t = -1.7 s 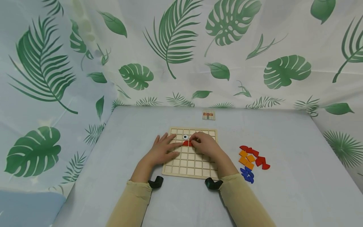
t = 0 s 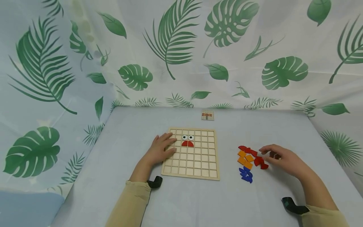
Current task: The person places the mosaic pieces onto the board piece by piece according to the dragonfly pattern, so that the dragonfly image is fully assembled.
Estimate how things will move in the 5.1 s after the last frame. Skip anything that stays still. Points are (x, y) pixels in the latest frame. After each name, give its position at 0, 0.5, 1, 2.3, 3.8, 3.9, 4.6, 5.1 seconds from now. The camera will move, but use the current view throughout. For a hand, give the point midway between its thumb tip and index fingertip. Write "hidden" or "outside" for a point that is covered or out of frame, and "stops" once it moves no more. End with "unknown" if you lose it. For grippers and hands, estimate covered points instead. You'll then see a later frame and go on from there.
red quarter-circle tile: (264, 166) (264, 166) (265, 159) (266, 159) (201, 143) (199, 143) (191, 147) (190, 149)
right hand: (266, 154) (266, 161) (266, 158) (268, 159) (204, 143) (203, 143) (194, 148) (194, 148)

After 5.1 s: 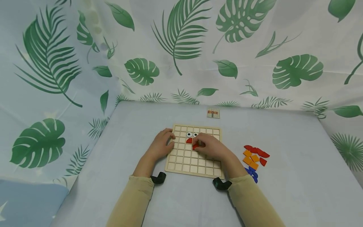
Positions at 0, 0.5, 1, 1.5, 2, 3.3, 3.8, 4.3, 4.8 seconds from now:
red quarter-circle tile: (265, 154) (265, 154) (265, 154) (265, 154) (265, 154) (267, 154) (268, 154) (268, 153) (254, 146)
right hand: (199, 147) (200, 146) (202, 143) (225, 136) (257, 142) (270, 154) (271, 155) (272, 154) (257, 148)

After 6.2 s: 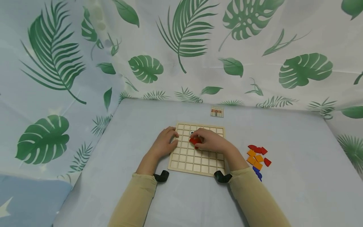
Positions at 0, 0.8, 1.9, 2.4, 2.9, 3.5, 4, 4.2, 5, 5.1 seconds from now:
red quarter-circle tile: (267, 162) (267, 162) (267, 162) (267, 162) (267, 162) (267, 162) (267, 162) (267, 161) (264, 145) (264, 145)
right hand: (198, 141) (196, 145) (196, 145) (203, 136) (229, 131) (266, 144) (271, 156) (272, 159) (266, 158) (266, 159)

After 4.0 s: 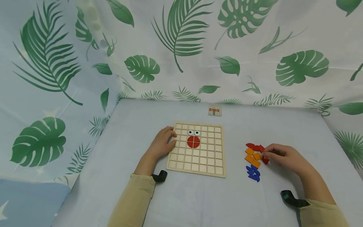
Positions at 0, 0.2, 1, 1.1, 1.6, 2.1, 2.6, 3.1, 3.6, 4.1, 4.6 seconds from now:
red quarter-circle tile: (265, 160) (265, 159) (262, 143) stops
orange square tile: (257, 156) (257, 156) (257, 156) (257, 156) (258, 157) (258, 156) (251, 151) (226, 138) (203, 134) (189, 134) (184, 136)
right hand: (269, 154) (270, 157) (264, 157) (264, 157) (264, 158) (265, 157) (259, 151) (233, 139) (211, 135) (196, 135) (190, 137)

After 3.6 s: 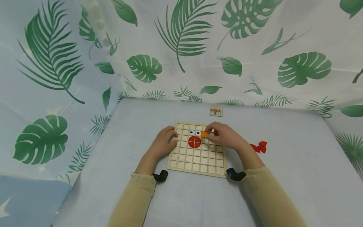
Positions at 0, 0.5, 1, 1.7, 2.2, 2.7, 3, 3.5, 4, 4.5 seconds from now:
orange square tile: (205, 134) (190, 135) (185, 136) stops
right hand: (212, 135) (197, 135) (191, 137) (191, 138) (193, 136) (224, 135) (251, 143) (268, 157) (264, 162) (263, 163)

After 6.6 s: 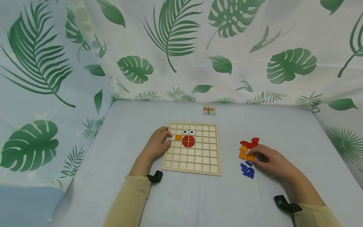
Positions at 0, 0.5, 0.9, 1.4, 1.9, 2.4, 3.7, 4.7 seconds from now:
orange square tile: (251, 158) (251, 156) (242, 150) (214, 137) (194, 136) (182, 139) (177, 144) (177, 143)
right hand: (256, 158) (256, 157) (246, 150) (220, 138) (200, 136) (188, 138) (183, 144) (214, 130)

